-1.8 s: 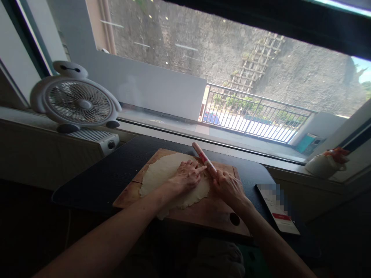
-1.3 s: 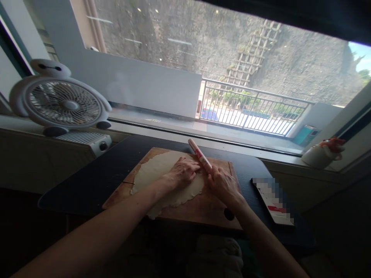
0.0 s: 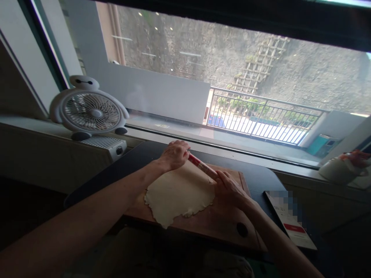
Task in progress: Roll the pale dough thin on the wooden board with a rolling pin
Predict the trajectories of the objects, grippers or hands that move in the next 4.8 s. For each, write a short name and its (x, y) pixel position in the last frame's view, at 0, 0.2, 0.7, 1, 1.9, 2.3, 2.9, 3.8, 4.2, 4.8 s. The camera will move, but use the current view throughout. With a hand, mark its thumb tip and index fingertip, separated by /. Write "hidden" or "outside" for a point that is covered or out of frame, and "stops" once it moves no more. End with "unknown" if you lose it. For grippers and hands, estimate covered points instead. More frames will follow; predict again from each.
wooden rolling pin with red and white label: (200, 164) (193, 171) (193, 171) (189, 178) (190, 175) (190, 174) (185, 178) (197, 168) (200, 166) (218, 165)
left hand: (189, 153)/(190, 150) (192, 164)/(192, 165) (194, 163)/(192, 161) (188, 175)/(191, 167) (191, 172)/(189, 162) (190, 171)/(189, 162) (185, 173)/(186, 167) (189, 161)/(178, 162) unknown
right hand: (219, 179)/(214, 173) (218, 176)/(214, 171) (213, 164)/(211, 167) (208, 188)/(208, 176) (206, 179)/(206, 171) (203, 184)/(205, 172) (197, 190)/(200, 175) (206, 170)/(205, 166) (185, 171)/(189, 167) (231, 180)/(224, 172)

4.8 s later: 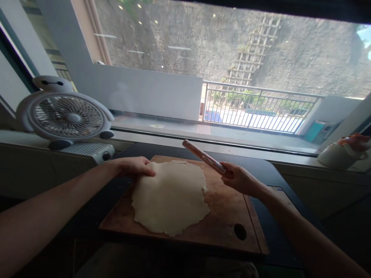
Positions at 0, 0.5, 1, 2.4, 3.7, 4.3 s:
wooden rolling pin with red and white label: (212, 162) (209, 166) (212, 168) (213, 159) (183, 132) (192, 129)
left hand: (157, 173)/(154, 174) (171, 164)/(172, 165) (176, 168)/(177, 165) (177, 168)/(178, 168) (172, 166)/(174, 170) (172, 167)/(174, 170)
right hand: (227, 178)/(218, 169) (222, 177)/(213, 168) (225, 180)/(217, 171) (201, 151)/(202, 150) (178, 122)/(181, 125) (183, 124)/(186, 125)

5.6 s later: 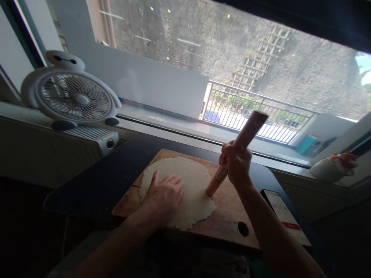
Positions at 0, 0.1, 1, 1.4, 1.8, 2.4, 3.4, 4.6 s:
wooden rolling pin with red and white label: (232, 158) (231, 155) (231, 157) (245, 173) (238, 171) (235, 166) (215, 160) (211, 168)
flat sheet of pale dough: (177, 190) (177, 190) (176, 189) (176, 189) (175, 190) (175, 190) (177, 193) (177, 198)
left hand: (183, 188)/(185, 185) (181, 199)/(185, 192) (179, 207)/(183, 194) (178, 208)/(183, 193) (210, 214)/(214, 199) (208, 215)/(211, 199) (165, 162)/(167, 157) (194, 153)/(194, 155)
right hand: (224, 146)/(229, 150) (221, 148)/(227, 151) (224, 147)/(230, 150) (235, 161)/(240, 164) (229, 157)/(235, 161) (231, 151)/(237, 154) (198, 153)/(203, 155) (205, 168)/(203, 167)

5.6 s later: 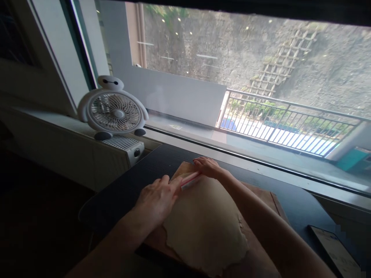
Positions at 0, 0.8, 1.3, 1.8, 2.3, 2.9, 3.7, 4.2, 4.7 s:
wooden rolling pin with red and white label: (182, 183) (175, 198) (177, 194) (181, 184) (176, 184) (172, 181) (186, 193) (192, 179) (197, 188)
left hand: (173, 196)/(180, 183) (154, 219)/(162, 204) (156, 209)/(163, 194) (159, 195)/(169, 181) (151, 191)/(160, 177) (150, 195)/(156, 181) (159, 198)/(170, 187) (171, 183)/(179, 176) (176, 186)/(184, 179)
right hand: (197, 163)/(193, 166) (195, 167)/(193, 164) (201, 169)/(199, 165) (212, 162)/(209, 164) (202, 164)/(201, 161) (199, 162)/(196, 160) (220, 178)/(212, 172) (220, 173)/(216, 170) (226, 189)/(225, 178)

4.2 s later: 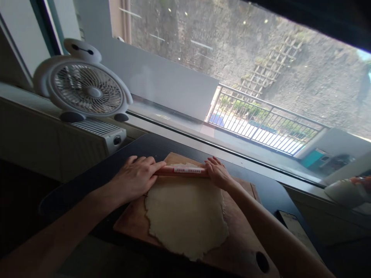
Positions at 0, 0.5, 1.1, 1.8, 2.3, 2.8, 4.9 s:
wooden rolling pin with red and white label: (180, 171) (184, 179) (190, 174) (191, 175) (192, 170) (228, 173) (201, 169)
left hand: (157, 174)/(166, 166) (162, 177)/(171, 169) (179, 175)/(186, 170) (188, 175)/(192, 169) (192, 171)/(193, 166) (207, 173)/(203, 170) (190, 171)/(192, 165)
right hand: (207, 165)/(204, 163) (212, 180)/(211, 170) (213, 170)/(210, 168) (214, 173)/(214, 167) (216, 168)/(216, 162) (234, 184)/(231, 181) unknown

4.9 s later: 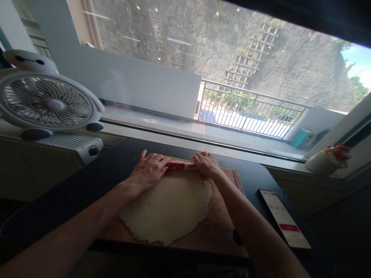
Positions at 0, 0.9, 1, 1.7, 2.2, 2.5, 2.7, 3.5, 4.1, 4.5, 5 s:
wooden rolling pin with red and white label: (179, 165) (174, 172) (174, 174) (167, 192) (166, 192) (165, 195) (166, 190) (166, 204) (168, 194) (174, 197) (172, 196)
left hand: (167, 168)/(170, 163) (171, 174)/(173, 168) (169, 177)/(171, 172) (152, 200)/(161, 186) (144, 202)/(155, 188) (138, 205)/(153, 191) (144, 199)/(154, 187) unknown

